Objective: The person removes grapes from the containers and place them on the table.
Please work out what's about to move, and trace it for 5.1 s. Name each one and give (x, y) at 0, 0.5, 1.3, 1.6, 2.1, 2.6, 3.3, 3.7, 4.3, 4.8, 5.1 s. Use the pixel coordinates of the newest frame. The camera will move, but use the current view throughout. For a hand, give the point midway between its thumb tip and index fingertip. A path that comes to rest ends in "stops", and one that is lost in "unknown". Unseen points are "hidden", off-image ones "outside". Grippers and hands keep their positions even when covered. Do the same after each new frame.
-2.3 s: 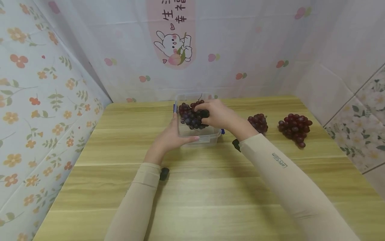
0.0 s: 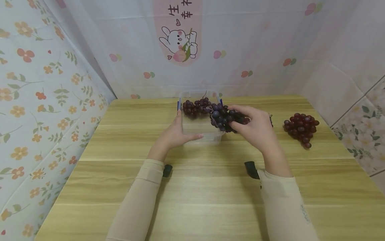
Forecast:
bunch of black grapes: (226, 118) (247, 125) (261, 145) (261, 152) (260, 157) (259, 161) (262, 160) (258, 159) (263, 163) stops
right hand: (232, 115) (252, 122) (267, 143) (266, 149) (266, 154) (264, 159) (267, 155) (259, 158) (266, 163) (265, 160) (263, 157)

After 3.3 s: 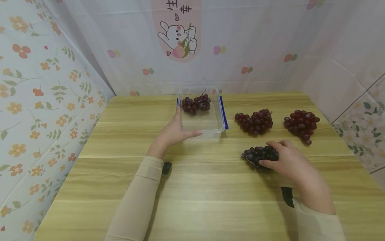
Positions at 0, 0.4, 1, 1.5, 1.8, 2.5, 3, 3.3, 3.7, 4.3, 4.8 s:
right hand: (267, 153) (258, 155) (265, 160) (264, 158) (262, 154) (250, 136) (234, 129) (224, 121) (210, 111) (195, 99) (190, 101)

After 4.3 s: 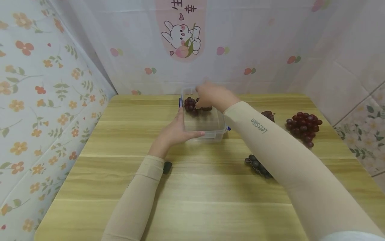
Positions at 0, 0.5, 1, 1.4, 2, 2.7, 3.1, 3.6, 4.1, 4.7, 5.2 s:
bunch of red grapes: (196, 105) (196, 108) (196, 106) (199, 113) (202, 115) (202, 116) (202, 116) (202, 115) (199, 105) (203, 107) (204, 109)
right hand: (199, 99) (193, 102) (190, 109) (196, 116) (201, 118) (204, 120) (202, 120) (204, 117) (199, 107) (204, 110) (203, 111)

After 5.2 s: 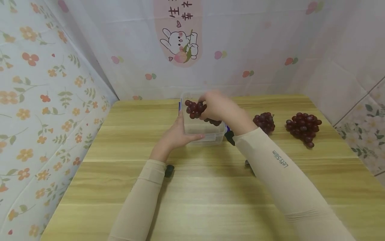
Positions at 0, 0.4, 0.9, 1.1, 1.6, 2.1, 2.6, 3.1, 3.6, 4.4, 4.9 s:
bunch of red grapes: (202, 112) (201, 113) (206, 112) (209, 113) (216, 114) (227, 116) (241, 119) (260, 124) (285, 125) (332, 149) (331, 157)
right hand: (201, 114) (198, 112) (204, 109) (209, 108) (215, 110) (227, 113) (241, 116) (260, 122) (287, 123) (341, 144) (339, 156)

